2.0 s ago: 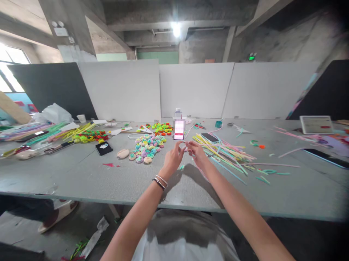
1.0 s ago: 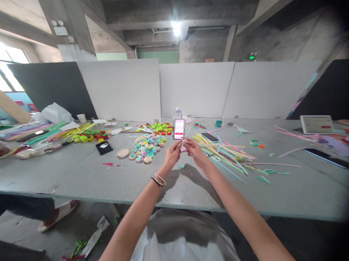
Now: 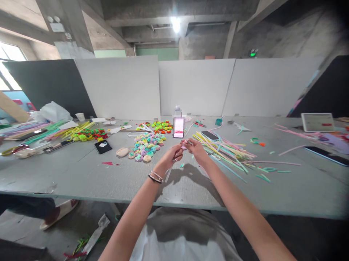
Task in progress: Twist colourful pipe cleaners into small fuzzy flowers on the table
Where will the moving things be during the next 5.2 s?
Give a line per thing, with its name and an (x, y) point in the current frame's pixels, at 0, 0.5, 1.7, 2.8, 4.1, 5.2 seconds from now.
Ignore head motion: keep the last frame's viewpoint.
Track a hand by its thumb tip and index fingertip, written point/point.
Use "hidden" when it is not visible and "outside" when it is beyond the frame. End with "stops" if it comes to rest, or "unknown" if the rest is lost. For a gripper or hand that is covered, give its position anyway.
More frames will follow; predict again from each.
left hand: (183, 144)/(182, 150) (182, 149)/(184, 140) (184, 143)/(185, 141) (183, 142)/(184, 148) (183, 148)/(184, 150) (184, 148)/(182, 143)

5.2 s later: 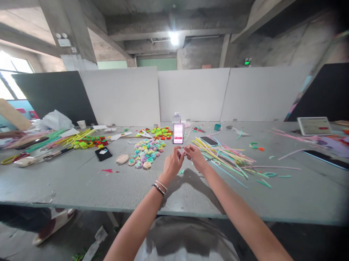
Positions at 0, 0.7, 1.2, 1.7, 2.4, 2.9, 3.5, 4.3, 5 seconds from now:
left hand: (184, 155)/(182, 149) (180, 148)/(182, 151) (183, 149)/(187, 152) (182, 148)/(183, 149) (182, 154)/(182, 147) (182, 149)/(184, 151) (182, 154)/(183, 154) (184, 156)/(186, 148) (184, 153)/(187, 152)
right hand: (184, 147)/(188, 152) (182, 150)/(184, 149) (181, 150)/(178, 149) (181, 148)/(177, 147) (183, 148)/(183, 150) (182, 149)/(181, 146) (183, 149)/(184, 152) (184, 149)/(187, 152) (183, 150)/(184, 150)

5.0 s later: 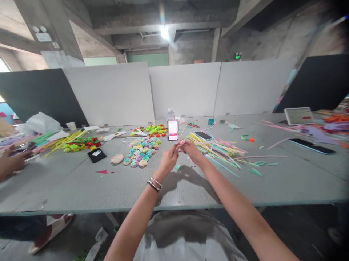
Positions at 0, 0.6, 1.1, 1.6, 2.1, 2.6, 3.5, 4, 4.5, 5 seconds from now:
left hand: (178, 149)/(181, 148) (175, 149)/(176, 148) (177, 149)/(177, 147) (175, 149)/(176, 149) (173, 150)/(175, 150) (176, 151)/(178, 149) (174, 149)/(176, 149) (176, 149)/(176, 148) (175, 151)/(177, 154) (174, 149)/(175, 151)

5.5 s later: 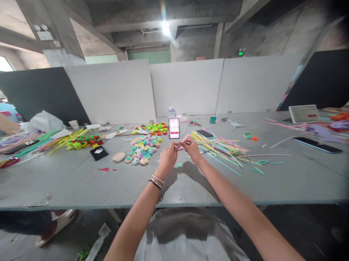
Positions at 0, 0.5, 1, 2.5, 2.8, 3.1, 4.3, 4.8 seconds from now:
left hand: (177, 148)/(178, 146) (177, 144)/(179, 150) (179, 147)/(179, 148) (179, 146)/(178, 153) (180, 149)/(176, 155) (180, 151)/(175, 156) (178, 149)/(179, 150) (175, 146)/(176, 146)
right hand: (179, 141)/(182, 145) (179, 142)/(179, 144) (180, 141)/(181, 144) (180, 143)/(176, 144) (181, 145)/(180, 148) (181, 146)/(181, 151) (181, 145)/(186, 149) (182, 144)/(189, 148)

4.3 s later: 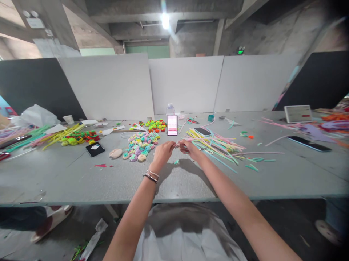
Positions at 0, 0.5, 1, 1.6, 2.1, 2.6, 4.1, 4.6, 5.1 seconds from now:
pink pipe cleaner flower: (179, 145) (181, 146) (183, 145) (186, 145) (178, 144) (177, 146) (175, 145) (174, 145) (196, 229)
left hand: (176, 146)/(176, 147) (172, 143)/(174, 143) (168, 141)/(168, 140) (153, 138)/(153, 139) (175, 143)/(177, 150) (180, 145)/(181, 152) (177, 144)/(177, 148) (175, 143)/(179, 147) (167, 140)/(170, 142)
right hand: (179, 142)/(183, 146) (180, 140)/(186, 145) (179, 138)/(184, 146) (184, 135)/(186, 143) (178, 146)/(175, 141) (179, 146)/(177, 135) (174, 147)/(172, 144) (174, 146)/(173, 146) (175, 144)/(174, 137)

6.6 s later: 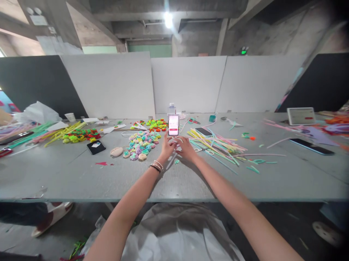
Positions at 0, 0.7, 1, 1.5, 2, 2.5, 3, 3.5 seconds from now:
left hand: (177, 142)/(168, 129) (178, 149)/(167, 134) (178, 148)/(166, 135) (179, 148)/(167, 135) (178, 144)/(171, 134) (177, 144)/(181, 146) (180, 146)/(183, 146) (182, 147)/(183, 149)
right hand: (176, 149)/(173, 138) (175, 153)/(171, 146) (174, 152)/(173, 145) (174, 151)/(174, 146) (174, 149)/(176, 148) (176, 147)/(177, 144) (177, 146)/(176, 140) (176, 147)/(175, 145)

